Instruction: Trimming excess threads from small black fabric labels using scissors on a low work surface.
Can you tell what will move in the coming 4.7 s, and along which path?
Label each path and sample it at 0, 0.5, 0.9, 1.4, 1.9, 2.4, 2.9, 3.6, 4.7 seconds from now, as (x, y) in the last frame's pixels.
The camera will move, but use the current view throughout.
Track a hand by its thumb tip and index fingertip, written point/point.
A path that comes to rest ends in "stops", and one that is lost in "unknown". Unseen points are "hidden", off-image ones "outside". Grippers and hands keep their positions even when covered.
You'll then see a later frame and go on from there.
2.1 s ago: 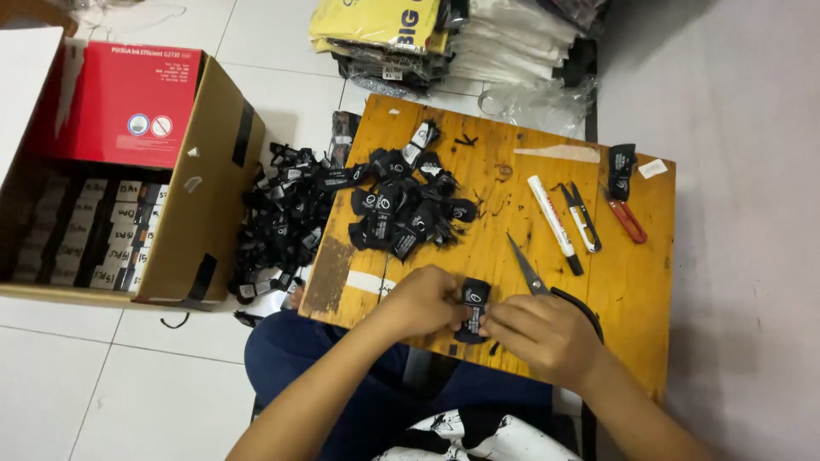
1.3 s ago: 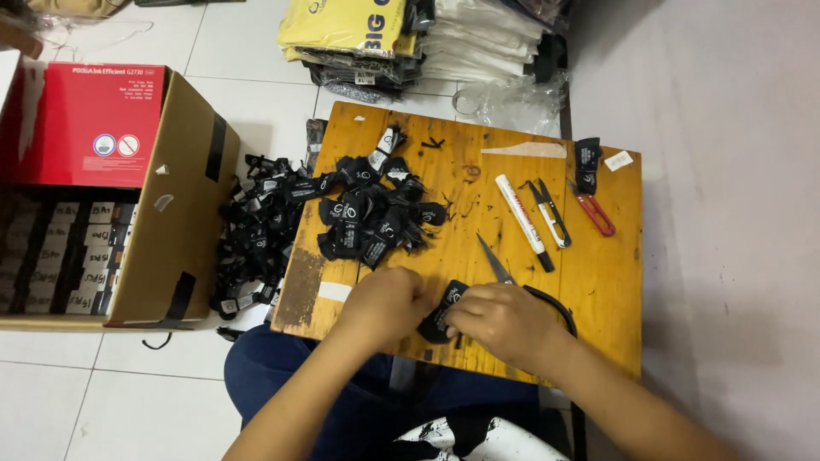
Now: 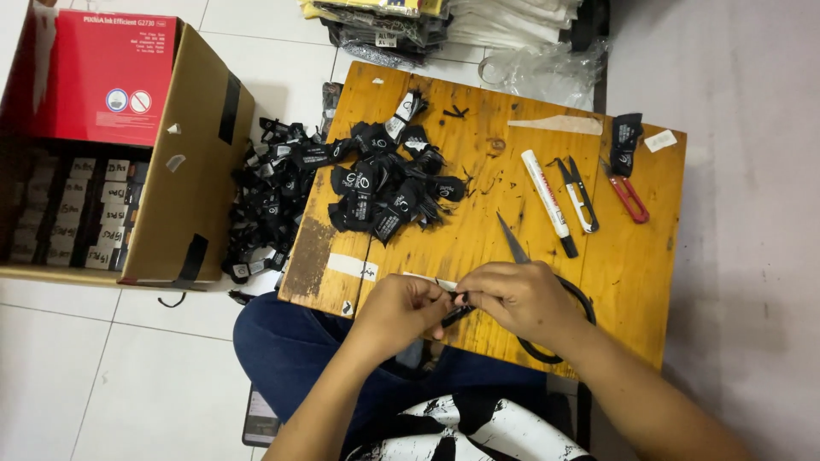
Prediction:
left hand: (452, 310)/(452, 310) (462, 305)/(468, 326) (455, 305)/(465, 319) (457, 313)/(458, 321) (456, 315)/(461, 307) (453, 309)/(458, 329) (455, 311)/(460, 317) (453, 311)/(461, 316) (453, 320)/(452, 330)
right hand: (469, 288)/(452, 282) (464, 295)/(459, 291) (466, 302)/(449, 283) (466, 299)/(449, 300) (472, 303)/(476, 307) (460, 311)/(466, 301) (473, 302)/(483, 307) (469, 311)/(477, 311) (480, 305)/(482, 316)

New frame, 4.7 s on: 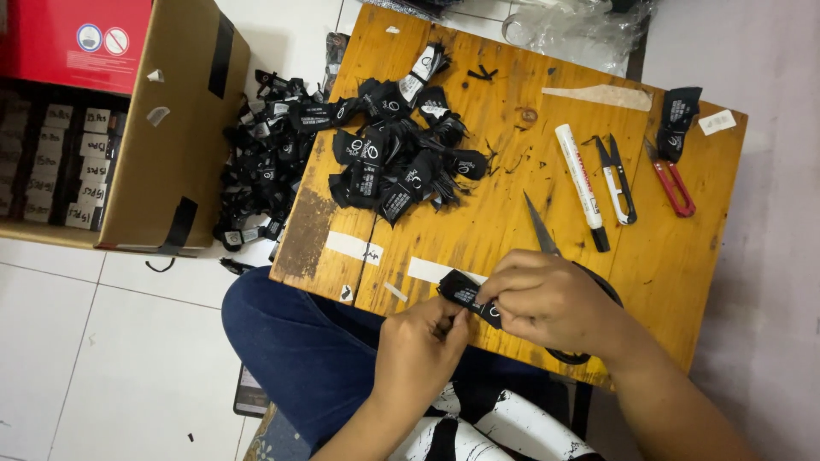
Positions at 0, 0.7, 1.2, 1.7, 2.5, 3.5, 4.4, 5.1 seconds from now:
left hand: (464, 315)/(461, 326) (455, 297)/(463, 310) (462, 304)/(475, 308) (461, 307)/(469, 309) (458, 310)/(458, 326) (454, 302)/(466, 311) (457, 321)/(449, 340) (454, 323)/(444, 345)
right hand: (497, 301)/(498, 314) (470, 339)/(471, 328) (469, 299)/(468, 298) (468, 305)/(452, 277) (469, 301)/(461, 298) (468, 304)/(462, 294) (486, 301)/(498, 308) (522, 252)/(522, 246)

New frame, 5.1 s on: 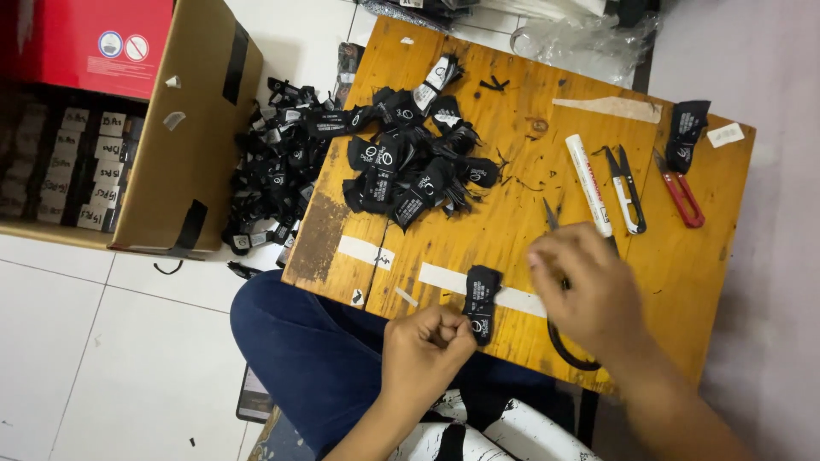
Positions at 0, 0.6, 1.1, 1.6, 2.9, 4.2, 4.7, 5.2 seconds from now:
black fabric label bundle: (480, 305) (485, 305) (484, 306) (483, 304) (474, 299) (475, 310) (469, 308) (468, 318)
black and white thread snips: (625, 191) (625, 191) (620, 194) (576, 319) (507, 333) (506, 339) (501, 346) (489, 351)
left hand: (465, 327)/(455, 349) (474, 324)/(471, 319) (471, 323)/(472, 322) (469, 320)/(470, 317) (467, 323)/(472, 313) (469, 329)/(473, 322) (470, 330)/(471, 329) (463, 338)/(467, 340)
right hand: (534, 258)/(533, 252) (635, 241)/(641, 223) (623, 223)/(630, 210) (584, 341)/(582, 337) (512, 330)/(511, 359) (508, 340)/(521, 378) (508, 342)/(501, 377) (497, 336)/(510, 385)

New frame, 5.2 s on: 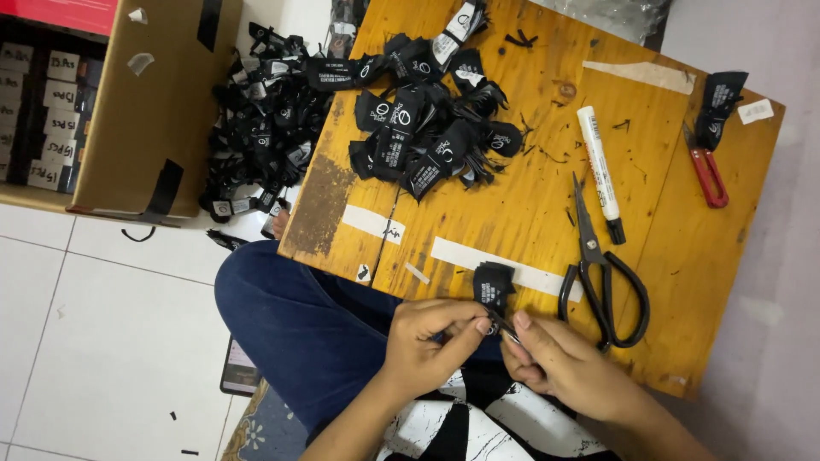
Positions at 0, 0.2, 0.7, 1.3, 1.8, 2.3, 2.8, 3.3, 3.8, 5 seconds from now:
black fabric label bundle: (493, 298) (493, 300) (492, 301) (493, 304) (491, 296) (496, 293) (482, 320) (486, 335) (483, 333) (495, 326)
black and white thread snips: (511, 333) (508, 331) (509, 327) (512, 331) (567, 330) (545, 309) (541, 344) (528, 347) (526, 346) (524, 336)
left hand: (487, 320)/(490, 321) (488, 321)/(491, 324) (487, 316)/(490, 314) (487, 317)/(491, 322) (449, 317)/(455, 340) (497, 296)/(482, 283) (482, 330)/(454, 310) (488, 340)/(458, 314) (491, 339)/(459, 318) (499, 339)/(467, 318)
right hand: (516, 316)/(526, 366) (512, 314)/(526, 366) (511, 306)/(524, 358) (510, 306)/(523, 361) (575, 310)/(566, 361) (555, 304)/(564, 349) (549, 342)/(556, 378) (530, 337)/(545, 386) (527, 331)/(541, 376) (525, 326)/(538, 368)

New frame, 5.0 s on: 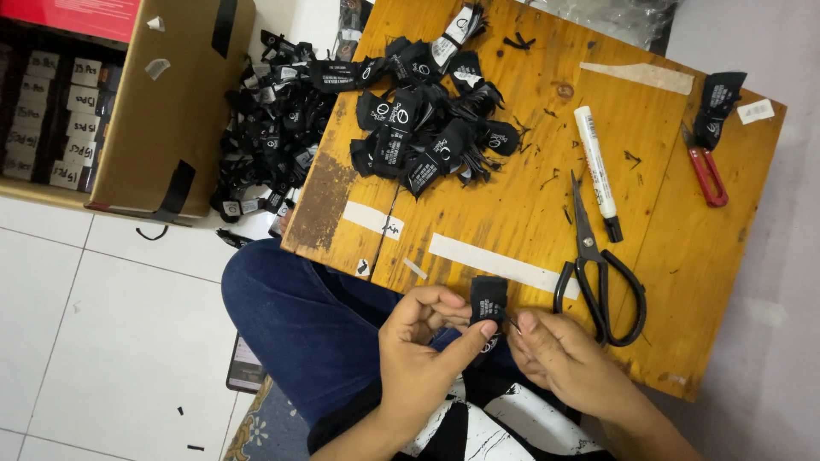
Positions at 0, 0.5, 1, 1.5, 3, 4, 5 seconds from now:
black fabric label bundle: (488, 316) (489, 318) (490, 317) (485, 313) (488, 312) (477, 324) (479, 297)
black and white thread snips: (519, 329) (519, 334) (520, 334) (567, 327) (564, 298) (544, 322) (615, 312)
left hand: (492, 329)/(461, 307) (494, 328)/(465, 306) (495, 328)/(466, 306) (489, 324)/(460, 299) (493, 319)/(498, 299) (498, 323)/(506, 317) (476, 314)/(492, 271)
right hand: (520, 319)/(533, 361) (519, 322)/(534, 365) (520, 322)/(537, 364) (583, 346)/(553, 342) (503, 311)/(545, 317) (494, 305)/(517, 316) (562, 286)/(592, 328)

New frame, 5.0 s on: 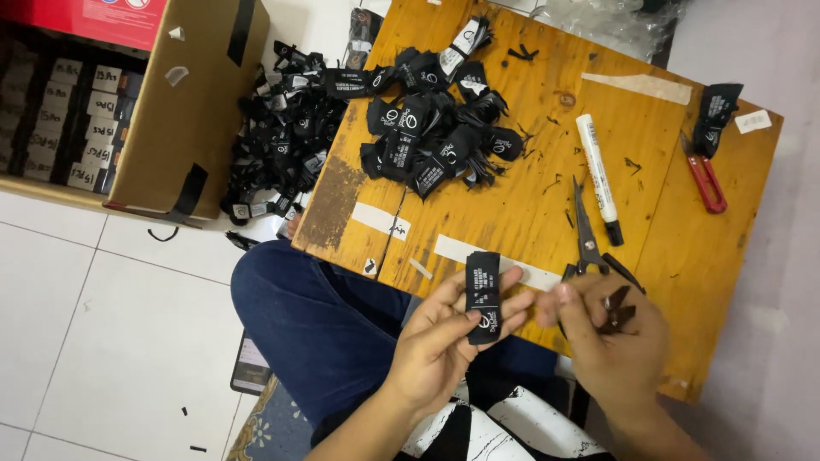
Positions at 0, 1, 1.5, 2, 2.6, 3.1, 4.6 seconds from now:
black fabric label bundle: (483, 297) (483, 310) (645, 269) outside (770, 116) (764, 120) (764, 120)
black fabric label bundle: (715, 119) (715, 119) (715, 119) (715, 119) (715, 119) (715, 119) (515, 266)
black and white thread snips: (615, 312) (594, 294) (745, 274) outside outside outside (690, 235)
left hand: (480, 313)/(496, 273) (480, 328)/(438, 249) (494, 322)/(430, 224) (480, 237)/(498, 207) (476, 223)/(482, 201) (482, 226)/(486, 206) (565, 245)/(579, 251)
right hand: (564, 287)/(593, 328) (516, 298)/(566, 322) (592, 286)/(609, 268) outside (777, 136)/outside (796, 122)/outside (575, 244)/(673, 253)

